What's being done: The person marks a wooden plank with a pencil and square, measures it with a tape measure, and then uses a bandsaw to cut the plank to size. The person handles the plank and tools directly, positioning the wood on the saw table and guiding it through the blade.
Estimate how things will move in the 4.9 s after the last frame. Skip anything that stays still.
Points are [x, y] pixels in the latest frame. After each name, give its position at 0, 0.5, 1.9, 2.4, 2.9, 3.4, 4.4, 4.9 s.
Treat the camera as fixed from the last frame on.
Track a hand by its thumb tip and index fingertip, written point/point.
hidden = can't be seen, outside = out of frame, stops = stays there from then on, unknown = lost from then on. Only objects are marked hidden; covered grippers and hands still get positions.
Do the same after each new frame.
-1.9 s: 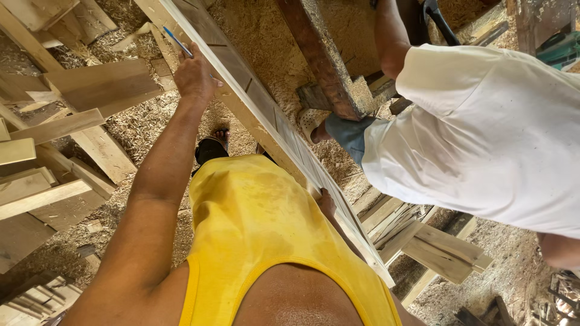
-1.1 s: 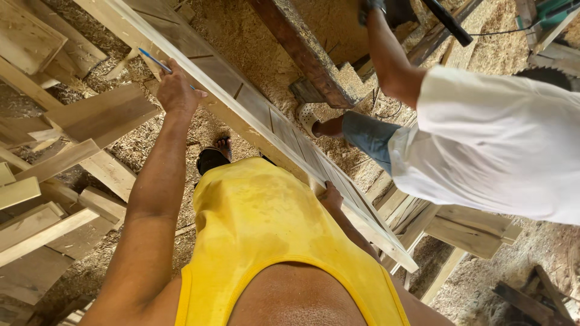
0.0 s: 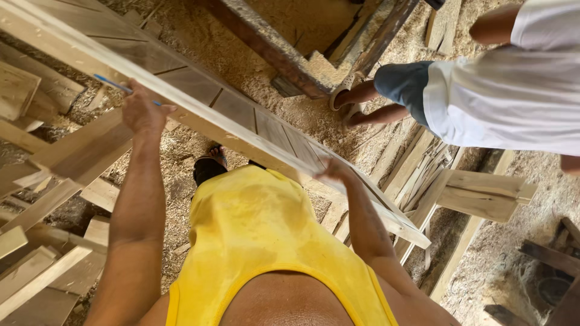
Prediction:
wooden panel door: [231, 118] [222, 127] [232, 57] [308, 95] [320, 105] [378, 144] stops
blue pen: [122, 88] [108, 97] hidden hidden hidden [202, 184] [416, 254] [484, 276]
black metal clamp: [435, 3] outside [105, 258] [101, 253] [85, 255] [102, 243] hidden hidden
left hand: [174, 104]/[124, 76] [164, 106]/[111, 81] [93, 252]/[93, 258] [66, 263]/[92, 247] [66, 237]/[109, 236] [233, 194]/[217, 182] [370, 222]/[355, 221] [478, 281]/[476, 279]
right hand: [315, 173]/[322, 154] [422, 4]/outside [354, 129]/[355, 119] [368, 139]/[373, 119] [373, 123]/[378, 102] [318, 214]/[325, 203] outside outside

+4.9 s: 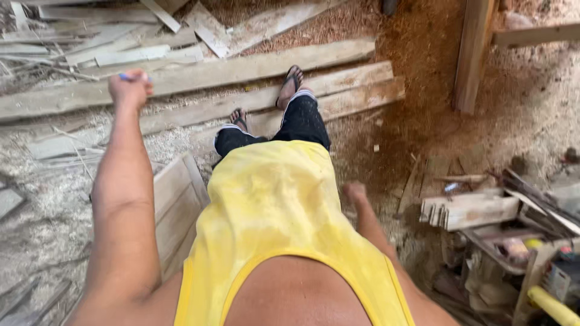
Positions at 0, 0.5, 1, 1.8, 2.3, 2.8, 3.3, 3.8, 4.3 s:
blue pen: [132, 78] outside outside outside outside hidden hidden hidden hidden
left hand: [148, 73]/[148, 76] outside outside outside outside unknown
right hand: [340, 183]/[338, 181] [407, 15]/[407, 12] outside outside outside unknown

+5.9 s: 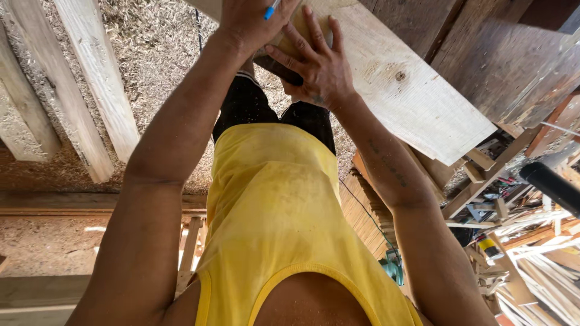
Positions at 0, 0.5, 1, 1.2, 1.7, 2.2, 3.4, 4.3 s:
blue pen: hidden [201, 74] outside outside outside outside [248, 79] [248, 82]
metal try square: [276, 56] [279, 18] [469, 181] [469, 173] [519, 149] [519, 102] [275, 52] [272, 57]
pale plank with a round knot: [367, 59] [367, 59] [367, 70] [371, 73] [439, 28] [452, 43] stops
right hand: [280, 81]/[266, 47] [280, 89]/[275, 49] [442, 154]/[435, 156] [450, 152]/[451, 149] [496, 127]/[496, 128] [452, 87]/[454, 95] [286, 92]/[274, 61] [279, 93]/[273, 67]

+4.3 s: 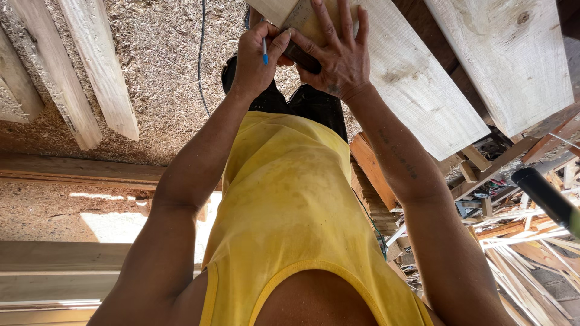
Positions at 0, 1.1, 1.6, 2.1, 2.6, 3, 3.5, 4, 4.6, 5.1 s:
blue pen: [265, 51] hidden [235, 41] outside [190, 23] [339, 88] [437, 132] [448, 161] [456, 180] [475, 196]
metal try square: [295, 23] [286, 47] outside outside outside [422, 111] [411, 158] [411, 205] [457, 206] [467, 198]
right hand: [297, 67]/[294, 35] [290, 74]/[285, 38] [286, 78]/[282, 30] [284, 69]/[280, 24] [286, 52]/[288, 27] [348, 143]/[363, 129] [375, 171]/[382, 167] [416, 182]/[411, 175] [475, 201]/[483, 200] [467, 205]/[468, 207]

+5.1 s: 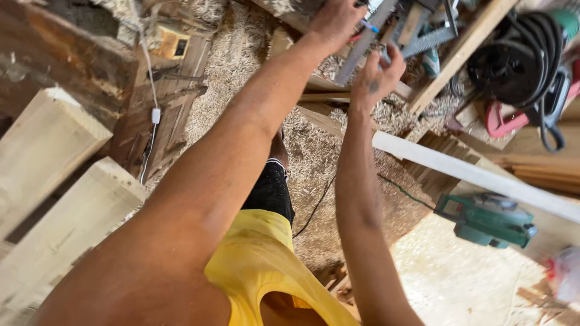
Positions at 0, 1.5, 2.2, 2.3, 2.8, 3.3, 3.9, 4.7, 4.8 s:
metal try square: [364, 43] [341, 49] stops
pale plank with a round knot: [36, 163] hidden outside stops
pale plank with a dark cracked end: [59, 235] [59, 235] [59, 235] [59, 235] [59, 235] [76, 238] [102, 271] [331, 158] [320, 130]
red-handled pliers: hidden hidden hidden hidden [262, 96] [185, 186] [263, 227] [288, 244] [285, 231]
right hand: [380, 44]/[395, 35] [252, 77]/[253, 95] outside outside [253, 101]/[253, 109] [166, 176]/[172, 172] [255, 203]/[247, 188] [275, 243]/[273, 241] [274, 232]/[272, 230]

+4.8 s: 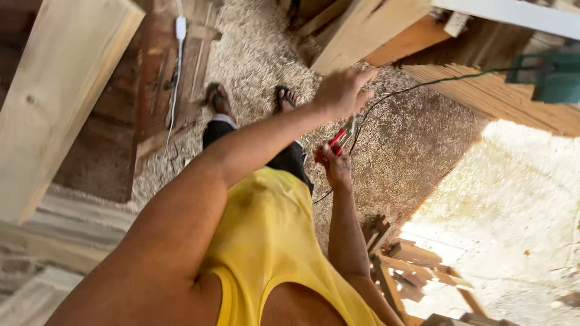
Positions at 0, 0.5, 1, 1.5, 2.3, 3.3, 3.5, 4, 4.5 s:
red-handled pliers: [338, 140] [261, 122] [105, 74] [38, 16] outside outside outside outside outside
left hand: [379, 87]/[381, 64] [262, 126]/[266, 132] [107, 75]/[125, 78] [45, 23]/[70, 17] outside/[35, 7] outside outside outside outside
right hand: [326, 143]/[323, 142] [255, 145]/[255, 147] [168, 104]/[173, 105] [24, 0]/[31, 7] outside outside outside outside outside

